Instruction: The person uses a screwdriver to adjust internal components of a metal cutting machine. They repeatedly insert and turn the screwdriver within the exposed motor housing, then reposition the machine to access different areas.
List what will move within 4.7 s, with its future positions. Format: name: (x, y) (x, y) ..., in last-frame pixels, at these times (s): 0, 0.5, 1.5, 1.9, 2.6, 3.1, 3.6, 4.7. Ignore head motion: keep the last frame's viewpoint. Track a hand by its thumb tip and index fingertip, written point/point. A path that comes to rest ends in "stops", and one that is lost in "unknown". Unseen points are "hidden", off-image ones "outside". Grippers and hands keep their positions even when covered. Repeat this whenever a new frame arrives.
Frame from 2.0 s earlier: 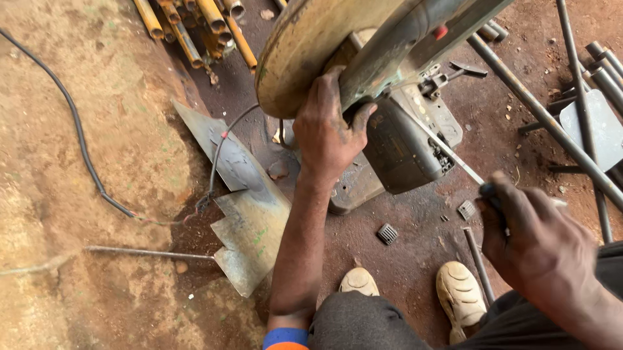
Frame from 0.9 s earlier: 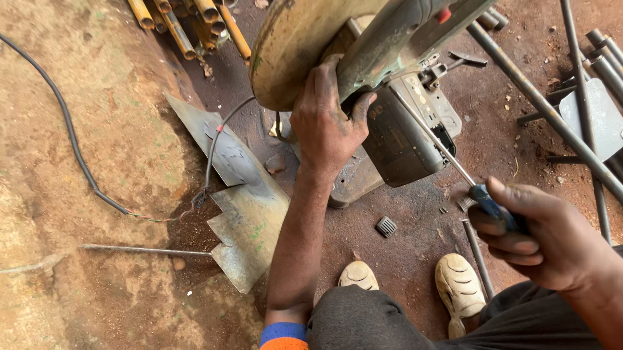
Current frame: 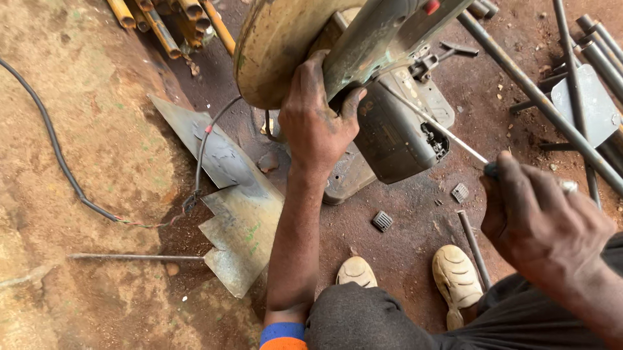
blue-handled screwdriver: (462, 145) (452, 150) (454, 159) (455, 154) (449, 141) (445, 145) (452, 153) (434, 169)
metal cutting chop saw: (360, 80) (357, 80) (364, 80) (361, 79) (376, 63) (376, 68) (361, 75) (365, 79)
right hand: (488, 193)/(504, 166) (476, 199)/(484, 174) (473, 192)/(470, 183) (473, 205)/(485, 180) (471, 181)/(486, 159) (465, 190)/(476, 170) (478, 188)/(486, 174) (473, 173)/(461, 183)

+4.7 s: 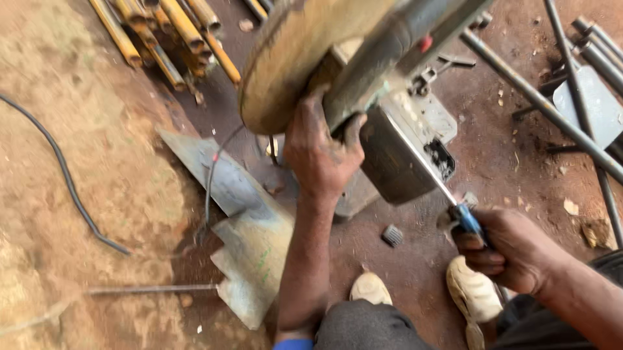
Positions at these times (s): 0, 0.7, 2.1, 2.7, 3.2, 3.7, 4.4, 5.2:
blue-handled screwdriver: (438, 183) (453, 181) (466, 166) (464, 159) (463, 173) (449, 178) (451, 169) (397, 260)
metal cutting chop saw: (362, 102) (362, 107) (357, 108) (359, 103) (362, 102) (361, 105) (363, 99) (376, 84)
right hand: (478, 185)/(467, 196) (484, 198)/(466, 205) (519, 181)/(505, 182) (488, 201)/(500, 177) (499, 189)/(483, 201) (465, 222)/(476, 194) (474, 201)/(476, 189) (470, 287)/(460, 281)

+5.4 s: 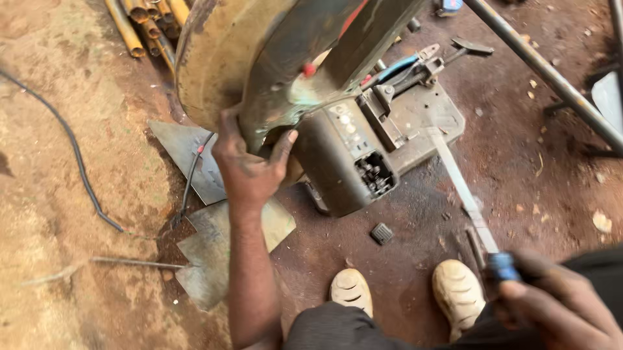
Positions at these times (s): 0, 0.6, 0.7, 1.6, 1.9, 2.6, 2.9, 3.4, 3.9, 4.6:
blue-handled screwdriver: (477, 219) (421, 184) (422, 180) (417, 180) (420, 175) (418, 182) (429, 173) (420, 178) stops
left hand: (294, 132)/(257, 110) (304, 139)/(265, 112) (303, 139)/(264, 112) (302, 137)/(266, 116) (303, 139)/(267, 117) (300, 137)/(262, 121) (300, 136)/(262, 121) (295, 137)/(260, 121) stops
right hand: (514, 304)/(519, 264) (448, 223)/(442, 197) (448, 220)/(444, 195) (442, 217)/(440, 192) (445, 213)/(444, 186) (450, 205)/(430, 202) (445, 212)/(455, 192) (443, 215)/(448, 196) (450, 211)/(441, 207) (437, 216)/(456, 201)

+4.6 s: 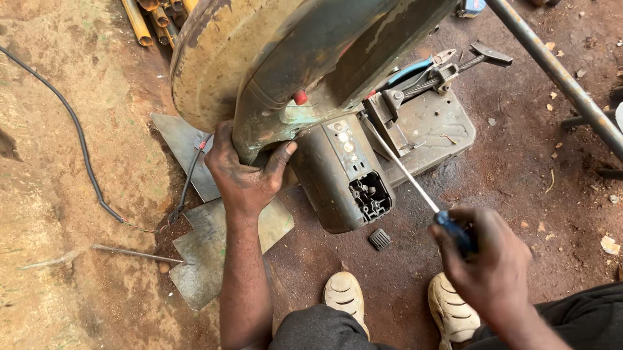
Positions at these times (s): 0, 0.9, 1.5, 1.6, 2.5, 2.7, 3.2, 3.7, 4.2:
right hand: (438, 234)/(460, 220) (454, 220)/(438, 226) (453, 224)/(443, 225) (462, 216)/(439, 224) (434, 235)/(450, 218) (447, 230)/(450, 224) (437, 236)/(456, 221) (432, 239)/(445, 222) (452, 221)/(432, 227)

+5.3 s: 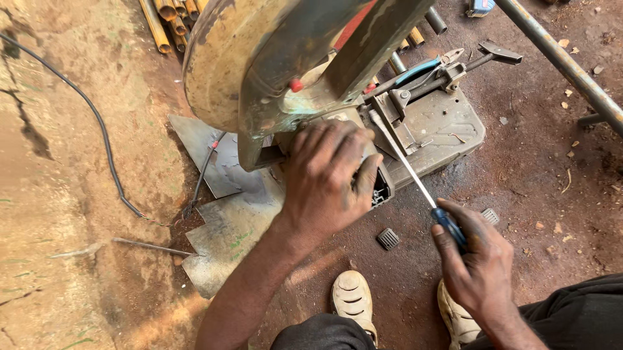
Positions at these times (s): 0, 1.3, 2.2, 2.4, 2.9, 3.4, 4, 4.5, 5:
blue-handled screwdriver: (420, 185) (407, 199) (403, 184) (403, 185) (407, 190) (410, 189) (412, 189) stops
left hand: (375, 157)/(365, 136) (403, 210)/(404, 188) (415, 199)/(419, 178) (414, 198)/(419, 179) (415, 202)/(440, 191) (425, 201)/(442, 210) (425, 197)/(441, 203) (425, 199)/(439, 200) (425, 196)/(437, 200)
right hand: (438, 226)/(442, 204) (429, 232)/(425, 208) (428, 229)/(420, 211) (426, 229)/(420, 210) (436, 220)/(426, 223) (438, 227)/(441, 225) (438, 224)/(443, 227) (437, 227)/(442, 232) (440, 229)/(441, 218)

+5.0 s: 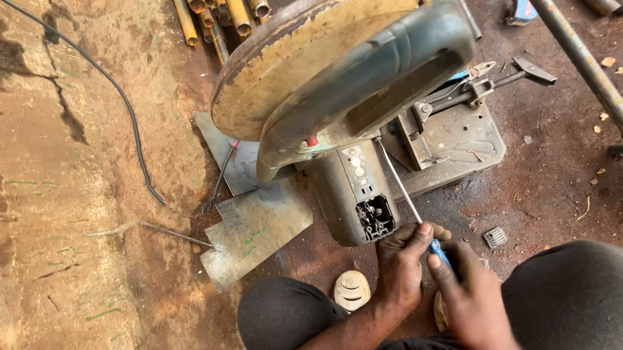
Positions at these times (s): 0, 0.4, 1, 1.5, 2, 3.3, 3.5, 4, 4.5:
blue-handled screwdriver: (416, 214) (411, 210) (413, 213) (414, 211) (423, 217) (411, 233) (403, 222) (417, 227) (410, 209)
metal cutting chop saw: (341, 132) (341, 132) (341, 132) (341, 132) (347, 126) (328, 121) (331, 118) (339, 121) (347, 112)
left hand: (425, 225)/(436, 231) (425, 221)/(439, 226) (423, 223)/(434, 224) (434, 219)/(444, 231) (318, 130)/(299, 100) (294, 141)/(282, 115) (305, 128)/(290, 101) (298, 124)/(281, 105) (312, 111)/(291, 91)
right hand: (434, 260)/(438, 248) (446, 236)/(430, 246) (445, 238)/(428, 258) (457, 227)/(449, 251) (431, 246)/(441, 224) (434, 243)/(419, 247) (423, 243)/(414, 243) (431, 246)/(436, 236) (415, 239)/(429, 223)

